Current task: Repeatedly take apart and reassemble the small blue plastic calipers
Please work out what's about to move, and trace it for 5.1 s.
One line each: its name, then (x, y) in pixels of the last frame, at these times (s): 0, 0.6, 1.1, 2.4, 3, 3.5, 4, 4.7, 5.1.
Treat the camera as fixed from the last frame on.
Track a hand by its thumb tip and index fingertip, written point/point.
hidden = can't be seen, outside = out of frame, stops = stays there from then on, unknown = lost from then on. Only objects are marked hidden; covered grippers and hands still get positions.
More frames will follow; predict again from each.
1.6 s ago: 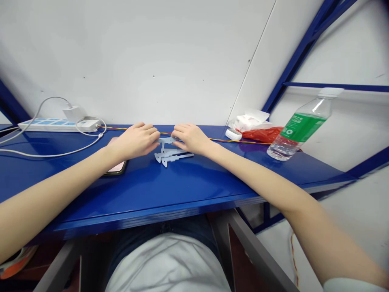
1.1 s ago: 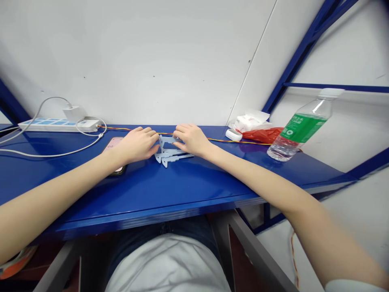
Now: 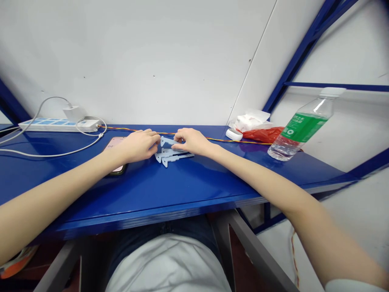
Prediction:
blue plastic caliper main beam: (169, 140) (174, 149) stops
blue plastic caliper main beam: hidden (154, 139) (155, 146) (158, 135) (165, 137) (167, 139) (165, 142) (169, 141) (175, 148)
blue plastic caliper sliding jaw: hidden (176, 138) (177, 138) (171, 135) (169, 138) (169, 139) (167, 143) (170, 141) (171, 148)
left hand: (155, 145)/(156, 146) (149, 142)/(150, 137) (147, 145)/(145, 148) (152, 135)/(150, 135) (159, 137)/(157, 136) (159, 143)/(156, 143) (157, 143)/(157, 143) (156, 145)/(157, 148) (148, 141)/(147, 144)
right hand: (173, 146)/(177, 145) (183, 147)/(180, 150) (182, 148)/(183, 150) (180, 133)/(179, 134) (171, 141)/(173, 137) (172, 141)/(174, 138) (168, 144)/(169, 142) (172, 145)/(174, 142) (178, 147)/(179, 146)

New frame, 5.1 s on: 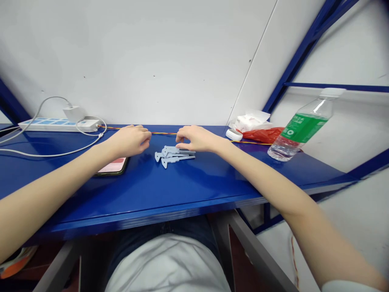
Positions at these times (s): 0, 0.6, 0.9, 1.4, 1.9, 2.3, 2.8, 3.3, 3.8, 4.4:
blue plastic caliper main beam: (174, 150) (174, 150) (174, 150) (174, 150) (172, 147) (167, 138) (158, 138) (159, 142) stops
blue plastic caliper sliding jaw: (170, 148) (170, 148) (170, 148) (170, 148) (170, 147) (171, 139) (182, 138) hidden hidden hidden
blue plastic caliper main beam: (174, 148) (172, 148) (167, 139) (160, 130) (159, 142) (159, 142) (159, 142) hidden hidden hidden
blue plastic caliper sliding jaw: (171, 148) (171, 148) (171, 140) (181, 132) hidden hidden hidden hidden hidden hidden
blue plastic caliper main beam: (168, 155) (168, 155) (168, 155) (168, 155) (168, 155) (168, 155) (168, 155) (164, 154) (164, 142) (157, 145)
blue plastic caliper sliding jaw: (164, 155) (164, 155) (164, 155) (164, 155) (164, 155) (164, 155) (164, 155) (162, 154) (169, 143) (180, 142)
left hand: (148, 141)/(147, 144) (154, 145)/(150, 150) (162, 140)/(156, 146) (150, 131)/(147, 138) (155, 141)/(152, 144) (164, 138)/(157, 145) (150, 135)/(144, 142) (154, 144)/(151, 147) unknown
right hand: (178, 147)/(179, 146) (172, 155)/(175, 154) (172, 143)/(173, 140) (184, 135)/(183, 133) (173, 147)/(176, 147) (172, 142)/(173, 139) (186, 139)/(186, 137) (168, 155)/(170, 154) (169, 146)/(170, 143) (178, 145)/(179, 142)

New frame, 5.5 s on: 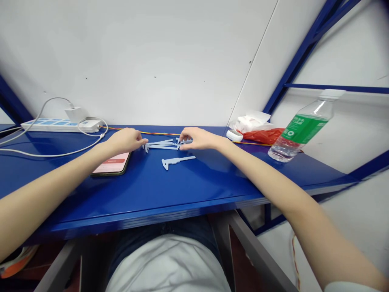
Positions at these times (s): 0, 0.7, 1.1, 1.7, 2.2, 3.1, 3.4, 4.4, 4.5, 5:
blue plastic caliper main beam: (177, 160) (171, 148) (167, 138) (160, 149) (164, 147) (162, 145) stops
blue plastic caliper sliding jaw: (172, 161) (173, 148) (170, 139) (181, 145) (181, 145) (177, 144) (176, 143) (167, 143) stops
left hand: (150, 141)/(140, 147) (167, 147)/(154, 156) (164, 136)/(160, 146) (150, 140)/(144, 138) (155, 147)/(158, 145) (151, 143)/(151, 145) (151, 140)/(150, 141) (158, 141)/(154, 141) (158, 142)/(155, 141) (158, 145)/(155, 143)
right hand: (181, 149)/(181, 143) (174, 153)/(174, 149) (170, 141)/(172, 140) (183, 147)/(184, 141) (186, 147)/(182, 145) (180, 145)/(180, 144) (182, 143)/(181, 141) (174, 142)/(173, 140) (172, 144)/(172, 140) (169, 148)/(172, 144)

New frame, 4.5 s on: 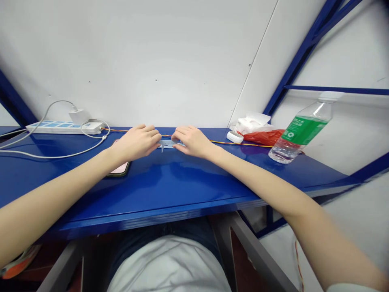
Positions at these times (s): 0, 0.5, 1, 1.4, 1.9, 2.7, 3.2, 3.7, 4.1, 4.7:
blue plastic caliper main beam: (162, 147) (162, 147) (162, 147) (162, 147) (162, 147) (162, 147) (162, 147) (161, 147) (160, 143) (163, 139)
blue plastic caliper main beam: (165, 144) (165, 145) (159, 139) (165, 145) (165, 146) (170, 148) (174, 163) stops
blue plastic caliper sliding jaw: (168, 144) (168, 146) (173, 141) (169, 146) (166, 147) (169, 149) (167, 164) stops
left hand: (160, 143)/(156, 143) (159, 146)/(156, 144) (151, 142)/(147, 141) (159, 150)/(158, 148) (156, 149)/(156, 150) (154, 149)/(156, 148) (149, 146)/(150, 146) (148, 145)/(147, 147) (148, 143)/(147, 145) (152, 141)/(150, 142)
right hand: (173, 145)/(173, 142) (170, 149)/(173, 145) (176, 144)/(178, 141) (172, 149)/(175, 147) (167, 151)/(171, 149) (171, 153)/(177, 152) (184, 147)/(185, 144) (185, 149)/(182, 145) (183, 152)/(184, 151) (184, 141)/(183, 139)

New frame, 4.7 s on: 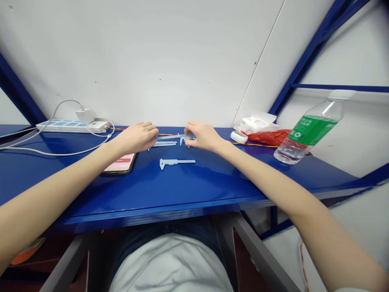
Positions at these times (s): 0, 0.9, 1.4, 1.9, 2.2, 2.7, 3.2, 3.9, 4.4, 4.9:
blue plastic caliper main beam: (165, 144) (165, 144) (165, 144) (165, 144) (165, 144) (165, 144) (165, 144) (164, 143) (169, 141) (174, 141)
blue plastic caliper sliding jaw: hidden hidden hidden hidden hidden hidden (191, 143) (189, 147) (186, 142) (178, 144)
blue plastic caliper main beam: (167, 137) (171, 142) (173, 140) (170, 142) (169, 140) (175, 144) (180, 157) stops
blue plastic caliper sliding jaw: (185, 138) (175, 143) (174, 141) (171, 143) (171, 141) (174, 145) (173, 157) stops
left hand: (156, 139)/(154, 140) (165, 144)/(163, 143) (166, 148)/(163, 144) (163, 145)/(161, 146) (157, 141)/(159, 143) (163, 146)/(162, 148) (154, 145)/(156, 142) (153, 142)/(153, 143) (160, 141)/(159, 142) (169, 144)/(166, 146)
right hand: (188, 140)/(186, 137) (175, 147)/(175, 143) (176, 142)/(177, 141) (174, 145)/(174, 145) (174, 144)/(175, 142) (174, 150)/(178, 149) (193, 144)/(190, 140) (191, 150)/(191, 150) (187, 143)/(186, 140) (180, 146)/(178, 143)

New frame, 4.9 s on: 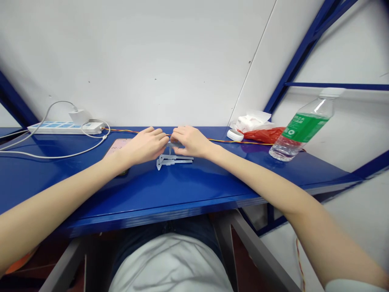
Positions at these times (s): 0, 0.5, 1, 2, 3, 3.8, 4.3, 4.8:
blue plastic caliper sliding jaw: hidden hidden hidden hidden (185, 140) (184, 139) (177, 141) (175, 140)
blue plastic caliper main beam: (169, 142) (165, 139) (168, 143) (172, 145) (175, 153) stops
blue plastic caliper sliding jaw: (173, 144) (172, 139) (170, 144) (173, 146) (169, 153) stops
left hand: (164, 144)/(161, 147) (159, 141)/(158, 137) (160, 146)/(160, 145) (158, 148)/(159, 149) (147, 143)/(145, 147) (148, 140)/(145, 142) (149, 139)/(146, 141) (151, 140)/(148, 141)
right hand: (175, 146)/(174, 144) (176, 142)/(177, 140) (174, 146)/(174, 144) (174, 149)/(178, 146) (190, 140)/(190, 139) (194, 138)/(191, 141) (187, 139)/(186, 141) (185, 137)/(184, 140)

